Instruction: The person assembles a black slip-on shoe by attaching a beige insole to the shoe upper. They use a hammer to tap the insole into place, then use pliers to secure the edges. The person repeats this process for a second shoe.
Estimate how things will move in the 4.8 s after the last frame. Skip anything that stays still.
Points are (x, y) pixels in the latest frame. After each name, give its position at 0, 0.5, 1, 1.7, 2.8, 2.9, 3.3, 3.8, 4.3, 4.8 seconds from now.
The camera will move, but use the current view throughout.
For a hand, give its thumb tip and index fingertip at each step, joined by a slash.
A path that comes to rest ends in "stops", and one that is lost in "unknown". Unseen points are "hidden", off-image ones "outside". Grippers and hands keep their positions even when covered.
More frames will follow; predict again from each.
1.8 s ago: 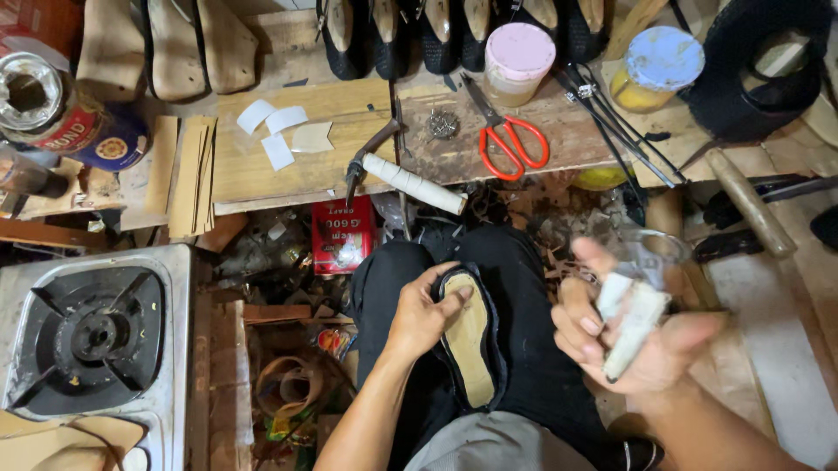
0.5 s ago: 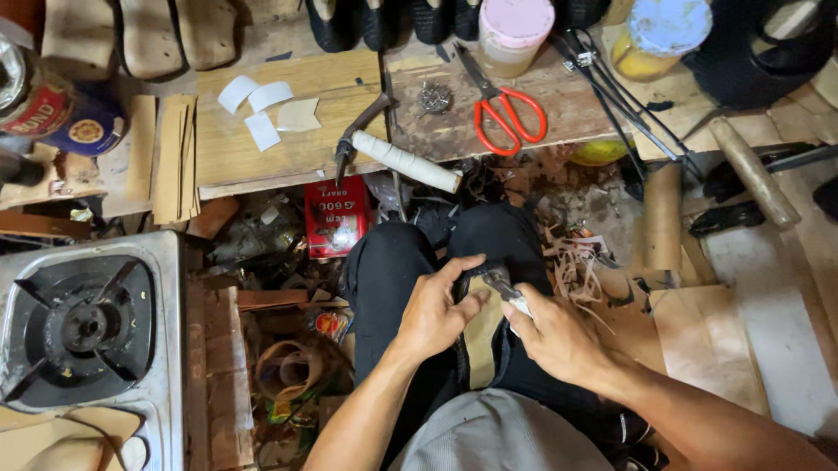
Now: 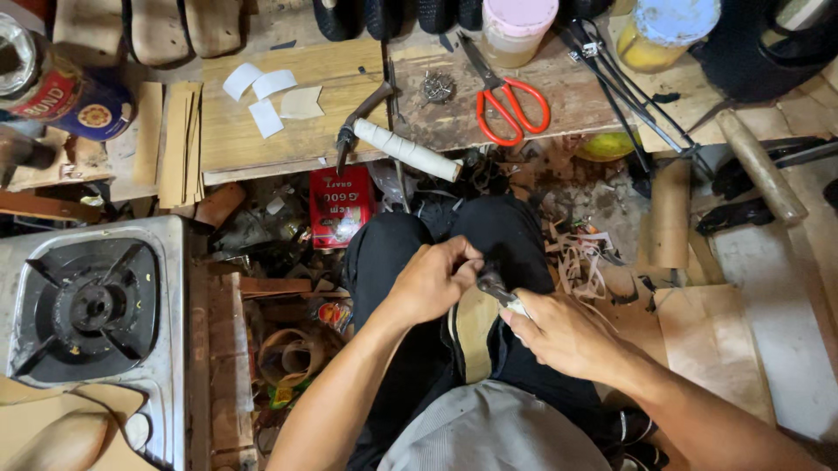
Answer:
black woven slip-on shoe on a last with beige insole: (474, 327) (470, 332) (464, 322) (463, 290) (429, 293) (431, 295) (441, 309) (473, 389) (481, 387) (478, 382)
pliers with white-wrapped handles: (508, 298) (488, 304) (505, 346) (530, 389) stops
left hand: (472, 269)/(474, 264) (457, 305)/(467, 259) (446, 293)/(448, 250) (393, 268)/(365, 223) (395, 296)/(412, 281) (396, 301)/(413, 284) (408, 310)/(424, 293) (447, 392)/(463, 352) (459, 386)/(473, 345) (452, 377)/(456, 338)
right hand: (512, 317)/(523, 329) (491, 312)/(503, 315) (502, 353)/(509, 354) (548, 315)/(523, 291) (493, 352)/(500, 319) (509, 353)/(502, 327) (517, 376)/(516, 349) (536, 454)/(527, 427) (527, 353)/(526, 341) (522, 347)/(530, 345)

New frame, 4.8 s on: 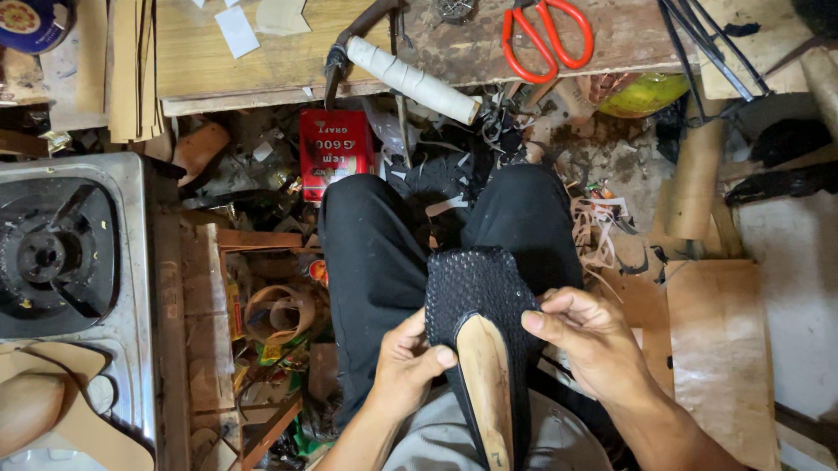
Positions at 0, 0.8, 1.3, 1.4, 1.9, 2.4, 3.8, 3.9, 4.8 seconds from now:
black woven slip-on shoe on a last with beige insole: (482, 360) (481, 342) (479, 385) (481, 390) (481, 363) (472, 218) (453, 236) (455, 236) (473, 237)
pliers with white-wrapped handles: (558, 373) (558, 373) (558, 373) (558, 373) (555, 359) (553, 350) (531, 227) (534, 232) (603, 234)
left hand: (454, 355)/(460, 311) (436, 295)/(433, 304) (437, 335)/(463, 315) (433, 338)/(495, 319) (417, 324)/(517, 319) (505, 248)/(493, 208) (499, 239)/(487, 217) (498, 244)/(489, 218) (507, 254)/(494, 228)
right hand: (533, 323)/(542, 322) (519, 292)/(523, 295) (532, 347)/(538, 333) (530, 350)/(535, 335) (528, 319)/(518, 304) (556, 362)/(549, 327) (525, 238)/(525, 235) (529, 243)/(529, 232) (567, 234)/(548, 238)

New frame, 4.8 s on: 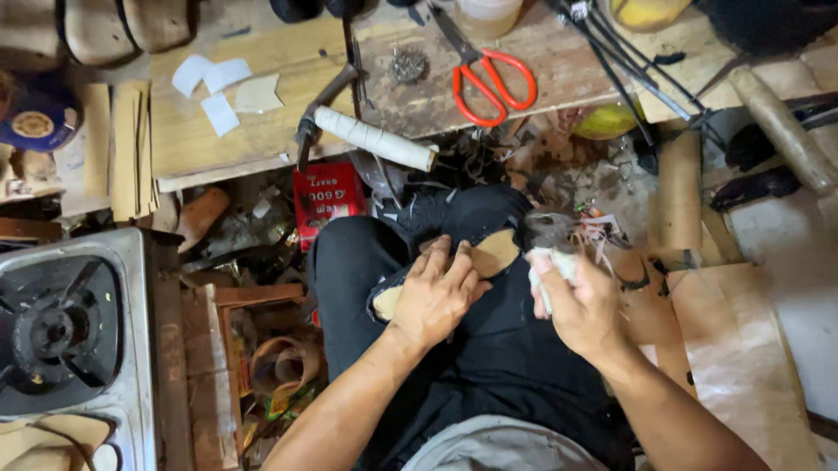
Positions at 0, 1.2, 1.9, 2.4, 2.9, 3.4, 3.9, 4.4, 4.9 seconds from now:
black woven slip-on shoe on a last with beige insole: (452, 272) (468, 246) (447, 270) (447, 274) (436, 264) (445, 262) (444, 265) (446, 262) (443, 257)
pliers with white-wrapped handles: (550, 262) (533, 308) (450, 356) (452, 354) (442, 330) (466, 331) (467, 341) (461, 329) (449, 316)
left hand: (486, 286)/(470, 262) (419, 281)/(395, 239) (409, 334)/(399, 321) (409, 338)/(401, 323) (403, 325)/(398, 291) (418, 319)/(412, 284) (418, 320)/(413, 286) (416, 322)/(411, 286) (414, 301)/(405, 283)
right hand: (536, 261)/(522, 266) (522, 312)/(505, 313) (455, 360)/(442, 350) (454, 360)/(450, 332) (457, 342)/(453, 316) (464, 337)/(452, 331) (472, 348)/(459, 337) (463, 336)/(458, 313) (463, 329)/(469, 325)

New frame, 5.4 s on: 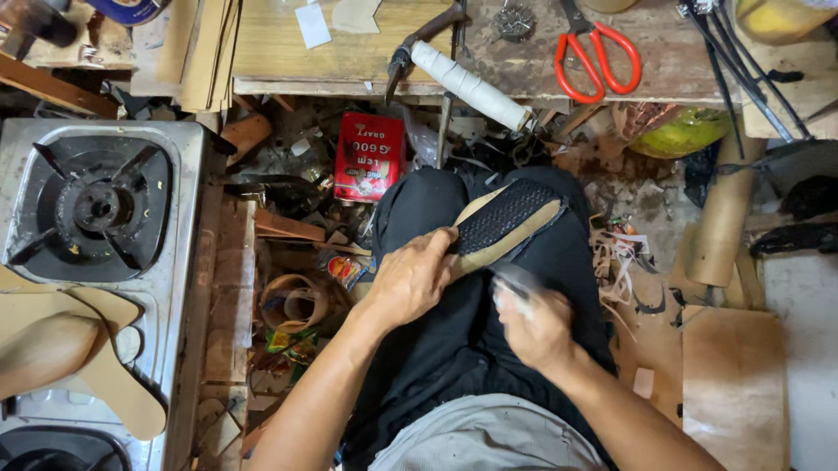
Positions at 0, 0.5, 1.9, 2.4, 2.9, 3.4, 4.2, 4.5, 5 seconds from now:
black woven slip-on shoe on a last with beige insole: (500, 226) (487, 226) (450, 245) (461, 250) (465, 253) (487, 285) (522, 303) (488, 323) (485, 319)
pliers with white-wrapped handles: (519, 288) (505, 277) (606, 312) (549, 351) (588, 325) (547, 382) (607, 307) (529, 284) (526, 282)
left hand: (452, 260)/(450, 235) (443, 277)/(443, 229) (396, 223)/(419, 215) (402, 228)/(420, 220) (406, 212)/(440, 210) (433, 226)/(467, 232) (480, 360)/(464, 254) (507, 327)/(501, 241) (500, 307)/(506, 245)
right hand: (490, 280)/(493, 274) (499, 290)/(503, 285) (565, 319)/(576, 287) (523, 327)/(551, 304) (527, 346)/(565, 267) (526, 352)/(542, 324) (542, 324)/(559, 252) (509, 308)/(503, 258) (502, 297)/(510, 260)

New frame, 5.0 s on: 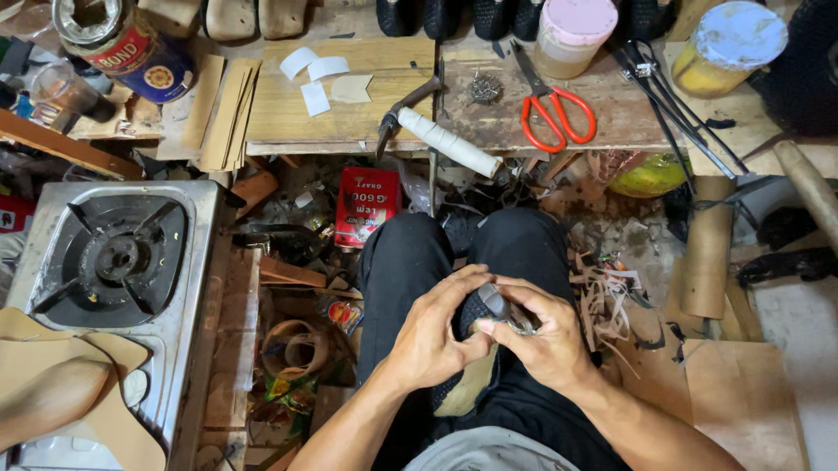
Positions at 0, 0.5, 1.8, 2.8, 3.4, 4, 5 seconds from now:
black woven slip-on shoe on a last with beige insole: (471, 347) (518, 308) (472, 330) (504, 335) (510, 344) (505, 340) (503, 342)
pliers with white-wrapped handles: (508, 311) (595, 375) (541, 334) (549, 300) (566, 295) (556, 304) (559, 309)
left hand: (484, 334)/(486, 276) (448, 317)/(487, 334) (480, 303)/(481, 269) (527, 305)/(531, 260) (540, 302)/(526, 257) (532, 287)/(530, 256) (531, 280)/(526, 253)
right hand: (487, 326)/(492, 291) (549, 362)/(570, 317) (535, 349)/(524, 334) (572, 329)/(551, 280) (592, 328)/(565, 278) (561, 328)/(559, 284) (556, 324)/(558, 282)

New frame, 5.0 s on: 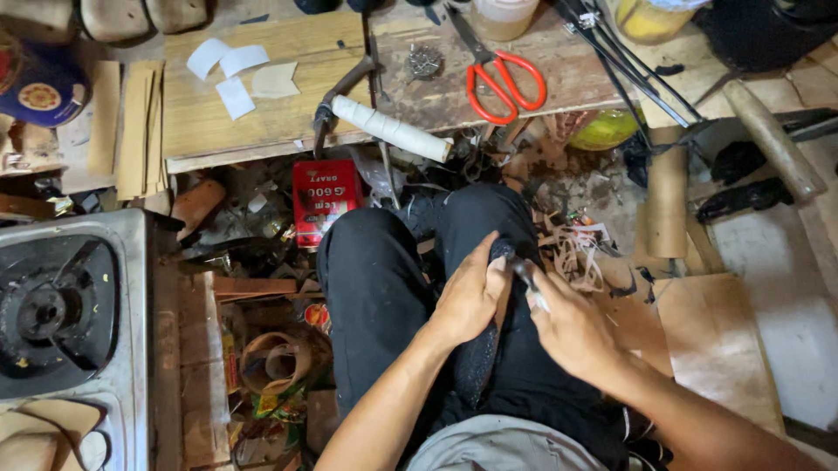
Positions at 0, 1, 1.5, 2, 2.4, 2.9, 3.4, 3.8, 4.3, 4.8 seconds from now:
black woven slip-on shoe on a last with beige insole: (482, 330) (487, 343) (486, 341) (491, 348) (489, 351) (484, 348) (458, 326) (459, 319) (458, 308) (462, 311)
pliers with white-wrapped handles: (532, 290) (534, 287) (524, 305) (534, 309) (507, 310) (533, 316) (522, 338) (520, 371) stops
hammer with white-wrapped handle: (377, 124) (377, 124) (377, 124) (377, 124) (377, 124) (377, 124) (377, 124) (377, 124) (368, 114) (512, 250)
left hand: (501, 262)/(492, 234) (507, 269)/(499, 238) (495, 282)/(495, 243) (501, 294)/(503, 249) (483, 299)/(489, 260) (470, 315)/(480, 262) (435, 285)/(449, 239) (444, 239)/(461, 232) (412, 208)/(469, 218) (415, 209)/(471, 218)
right hand: (531, 302)/(528, 259) (542, 311)/(542, 267) (530, 325)/(530, 276) (541, 334)/(540, 282) (522, 348)/(518, 287) (538, 340)/(538, 317) (521, 353)/(531, 345) (482, 279)/(490, 248) (385, 145)/(380, 95) (522, 292)/(526, 262)

